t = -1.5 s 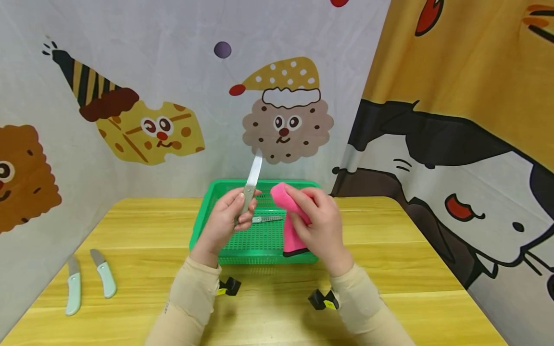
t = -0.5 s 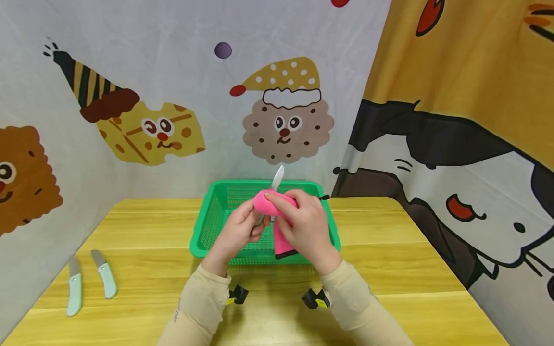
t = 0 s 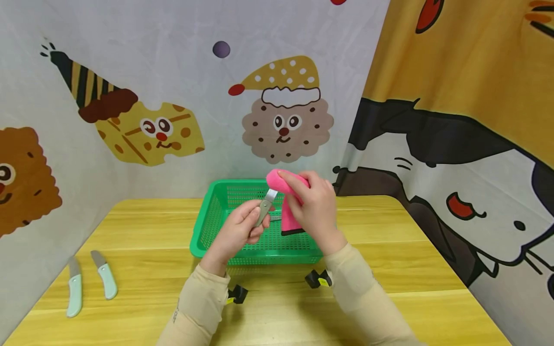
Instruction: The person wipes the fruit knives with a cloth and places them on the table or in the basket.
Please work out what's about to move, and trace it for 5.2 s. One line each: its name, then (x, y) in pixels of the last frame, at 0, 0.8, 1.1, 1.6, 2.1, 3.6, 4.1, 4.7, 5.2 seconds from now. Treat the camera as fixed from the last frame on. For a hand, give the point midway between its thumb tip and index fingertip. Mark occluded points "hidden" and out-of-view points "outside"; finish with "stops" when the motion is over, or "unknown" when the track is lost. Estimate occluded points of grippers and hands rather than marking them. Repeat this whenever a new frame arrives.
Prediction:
grey-handled fruit knife: (267, 201) (261, 197) (259, 197) (270, 198) (270, 203) (268, 200) (268, 207) (268, 205) (256, 194)
pink cloth: (289, 200) (295, 203) (284, 215) (283, 218) (295, 202) (280, 221) (291, 207) (305, 199) (308, 205)
left hand: (269, 210) (263, 207) (261, 208) (267, 213) (269, 214) (265, 213) (269, 216) (268, 216) (256, 203)
right hand: (286, 182) (295, 183) (280, 197) (277, 200) (294, 182) (274, 204) (290, 189) (309, 178) (313, 186)

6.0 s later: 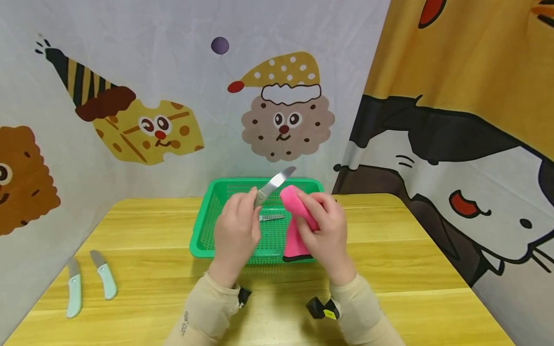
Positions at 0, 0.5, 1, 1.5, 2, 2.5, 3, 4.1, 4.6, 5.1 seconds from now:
pink cloth: (295, 222) (282, 225) (294, 208) (307, 198) (293, 212) (279, 222) (289, 209) (311, 199) (292, 214) (279, 220)
left hand: (258, 198) (267, 206) (266, 200) (264, 199) (261, 198) (262, 202) (263, 199) stops
right hand: (298, 204) (281, 207) (295, 188) (313, 177) (295, 192) (276, 203) (289, 188) (317, 179) (292, 194) (275, 201)

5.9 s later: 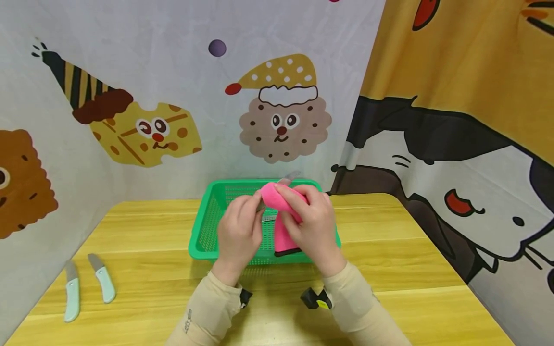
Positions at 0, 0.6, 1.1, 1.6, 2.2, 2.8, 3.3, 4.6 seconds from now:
grey-handled fruit knife: (267, 197) (269, 199) (267, 201) (266, 193) (277, 177) (274, 194) (273, 210) (264, 228)
pink cloth: (283, 216) (300, 209) (313, 205) (345, 212) stops
left hand: (264, 201) (265, 203) (262, 205) (260, 197) (273, 182) (275, 196) (270, 212) (268, 205)
right hand: (281, 198) (300, 188) (319, 185) (353, 190) (349, 196) stops

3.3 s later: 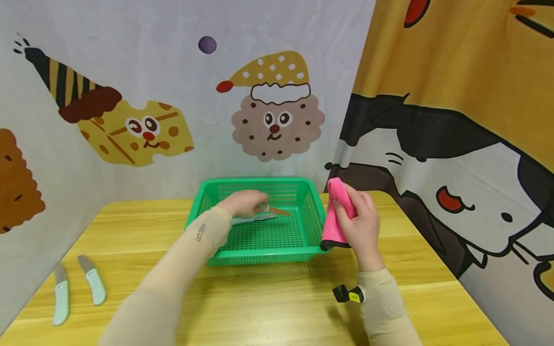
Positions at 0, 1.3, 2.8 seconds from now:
grey-handled fruit knife: (266, 209) (257, 228) (257, 228)
left hand: (263, 211) (261, 204) (159, 218)

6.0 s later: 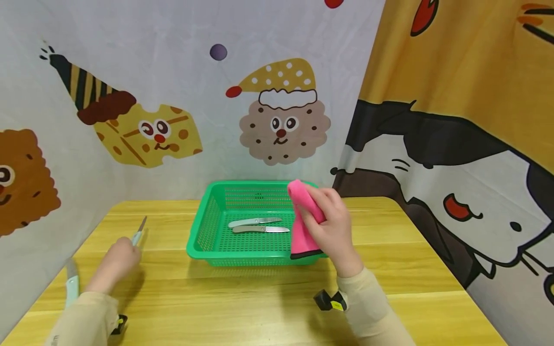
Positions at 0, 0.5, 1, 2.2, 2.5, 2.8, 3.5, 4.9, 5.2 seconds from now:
pink cloth: (303, 220) (286, 223) (276, 227) (287, 204) (291, 204) (276, 215) (270, 222) (274, 215) (267, 224)
mint-handled fruit knife: (137, 237) (168, 200) (216, 201) (257, 211) (254, 210) (250, 210) (254, 208) (249, 210) (248, 208)
left hand: (134, 252) (173, 211) (220, 212) (261, 226) (259, 222) (255, 220) (252, 222) stops
right hand: (302, 199) (283, 201) (271, 205) (288, 184) (292, 185) (275, 196) (265, 205) (271, 197) (261, 206)

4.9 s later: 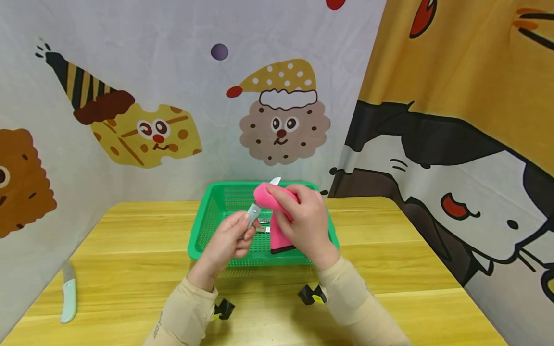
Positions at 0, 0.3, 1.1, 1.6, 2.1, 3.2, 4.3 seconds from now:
pink cloth: (278, 215) (271, 224) (269, 226) (275, 220) (287, 208) (319, 210) (280, 230)
mint-handled fruit knife: (255, 210) (254, 208) (257, 206) (256, 210) (258, 212) (251, 197) (273, 198)
left hand: (254, 222) (252, 221) (252, 222) (254, 223) (257, 226) (247, 206) (256, 206)
right hand: (274, 197) (265, 206) (263, 209) (271, 202) (287, 189) (322, 190) (280, 210)

